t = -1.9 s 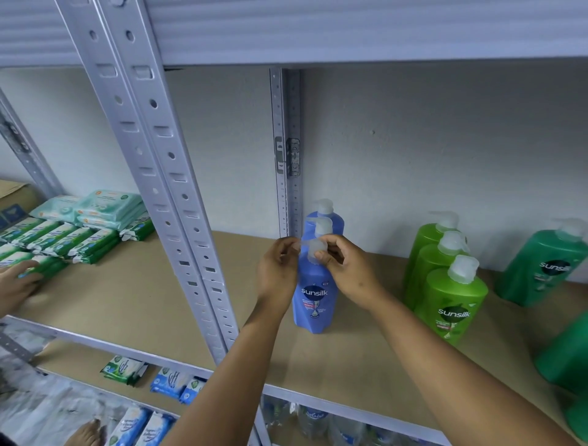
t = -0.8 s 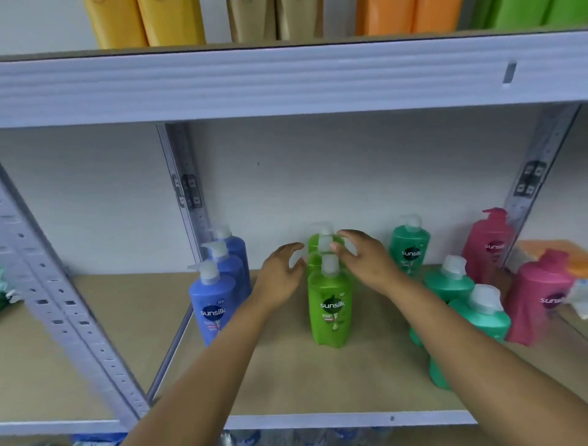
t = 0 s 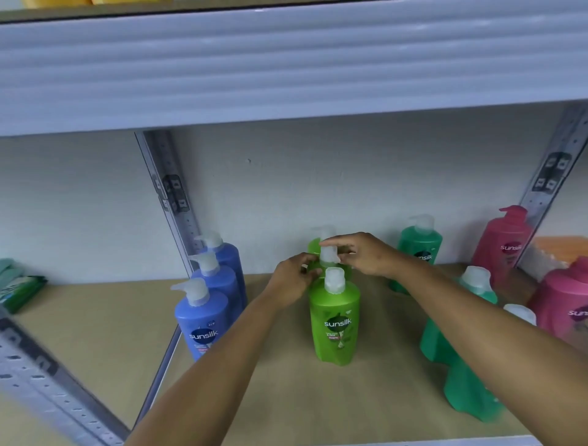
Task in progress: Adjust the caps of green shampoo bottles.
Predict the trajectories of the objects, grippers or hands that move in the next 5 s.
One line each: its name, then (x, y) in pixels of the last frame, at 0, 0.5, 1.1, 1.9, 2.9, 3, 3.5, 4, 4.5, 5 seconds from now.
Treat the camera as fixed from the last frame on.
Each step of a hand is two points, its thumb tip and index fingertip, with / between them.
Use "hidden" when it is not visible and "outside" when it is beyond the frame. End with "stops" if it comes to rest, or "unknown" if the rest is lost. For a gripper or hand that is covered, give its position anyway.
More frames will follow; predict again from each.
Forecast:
left hand: (320, 268)/(319, 258) (324, 270)/(318, 257) (317, 265)/(316, 256) (323, 258)/(319, 251) (317, 256)/(317, 256) (315, 255)/(317, 257) (313, 254)/(315, 255) (310, 253)/(314, 250) stops

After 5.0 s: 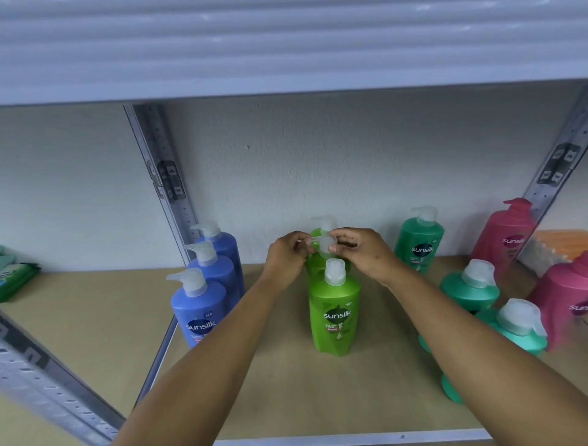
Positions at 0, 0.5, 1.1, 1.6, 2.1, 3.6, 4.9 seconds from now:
left hand: (307, 242)/(316, 243) (317, 267)/(316, 251) (335, 306)/(324, 271) (338, 304)/(327, 270) (344, 281)/(331, 274) (315, 268)/(319, 269) (318, 306)/(311, 284)
right hand: (328, 249)/(326, 234) (342, 256)/(333, 240) (338, 276)/(326, 256) (340, 274)/(328, 253) (347, 274)/(332, 256) (337, 275)/(333, 259) (343, 312)/(346, 287)

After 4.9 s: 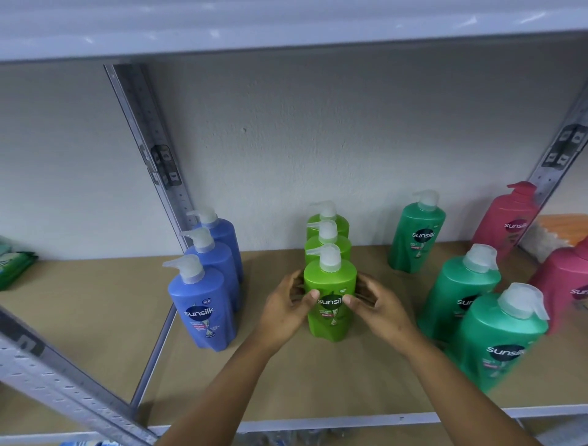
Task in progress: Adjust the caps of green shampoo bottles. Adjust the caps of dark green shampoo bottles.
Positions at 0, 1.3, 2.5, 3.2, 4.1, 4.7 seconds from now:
dark green shampoo pump bottle: (458, 293) (458, 293) (458, 293) (469, 283) (443, 260) (450, 260)
left hand: (317, 292)/(311, 271) (301, 230)/(311, 218) (464, 275)/(441, 246) (476, 289)/(457, 255) (449, 248)/(435, 227) (457, 234)/(435, 224)
right hand: (343, 298)/(346, 273) (340, 231)/(336, 219) (503, 258)/(486, 237) (487, 289)/(469, 261) (455, 249)/(442, 227) (467, 229)/(453, 208)

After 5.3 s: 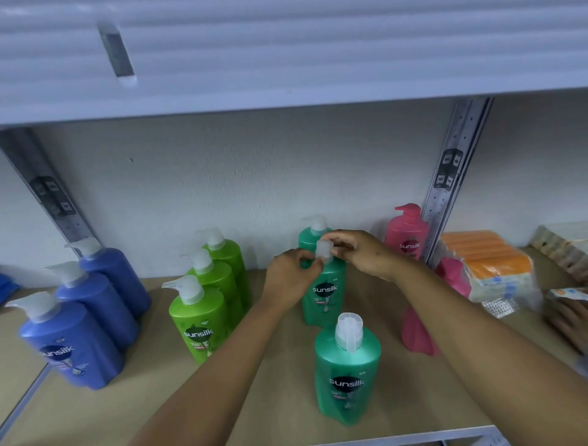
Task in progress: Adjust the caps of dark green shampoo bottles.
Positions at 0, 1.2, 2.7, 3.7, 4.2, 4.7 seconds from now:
dark green shampoo pump bottle: (323, 286) (322, 285) (322, 285) (320, 283) (319, 273) (319, 273)
left hand: (321, 257)/(315, 258) (303, 251)/(306, 249) (302, 246)/(305, 247) (313, 281)/(305, 262) (319, 319)/(321, 299) (345, 369)/(333, 321)
right hand: (331, 251)/(318, 241) (325, 253)/(319, 239) (323, 252)/(316, 242) (326, 282)/(327, 250) (363, 309)/(351, 285) (356, 372)/(353, 322)

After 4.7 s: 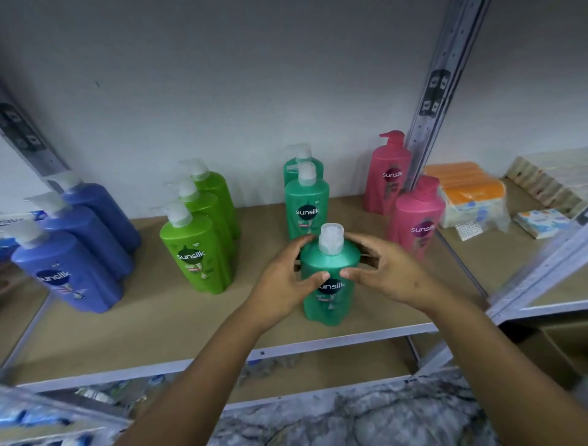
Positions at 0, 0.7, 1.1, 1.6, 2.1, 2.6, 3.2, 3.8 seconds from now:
dark green shampoo pump bottle: (329, 278) (313, 249) (312, 240) (311, 237) stops
left hand: (327, 272)/(317, 234) (313, 240)/(301, 209) (314, 230)/(302, 203) (313, 228)/(301, 202) (319, 206)/(300, 203) (314, 206)/(301, 207) (294, 207)/(292, 200) (292, 202)/(292, 200)
right hand: (337, 272)/(335, 232) (321, 241)/(314, 206) (319, 230)/(312, 197) (318, 225)/(312, 194) (322, 202)/(308, 183) (316, 205)/(308, 190) (313, 205)/(308, 181) (313, 204)/(307, 183)

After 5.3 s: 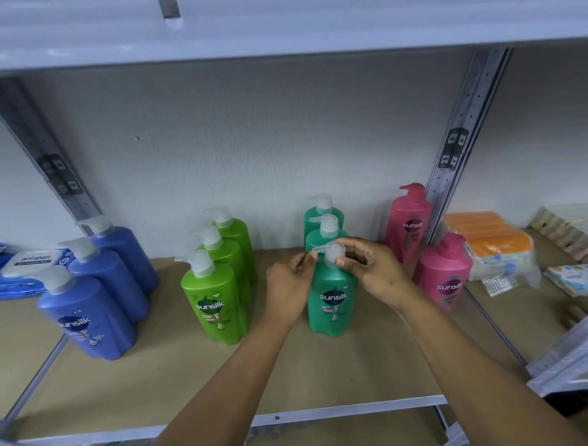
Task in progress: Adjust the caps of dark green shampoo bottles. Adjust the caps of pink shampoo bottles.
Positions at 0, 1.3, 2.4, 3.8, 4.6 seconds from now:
dark green shampoo pump bottle: (333, 292) (347, 288) stops
pink shampoo pump bottle: (441, 275) (441, 275) (434, 271) (427, 244) (427, 244)
left hand: (312, 253)/(316, 256) (384, 261)/(370, 238) (433, 266)/(420, 236) (425, 225)/(419, 210) (420, 210)/(419, 224)
right hand: (335, 262)/(331, 242) (409, 254)/(410, 225) (442, 262)/(442, 234) (435, 222)/(431, 202) (436, 208)/(428, 199)

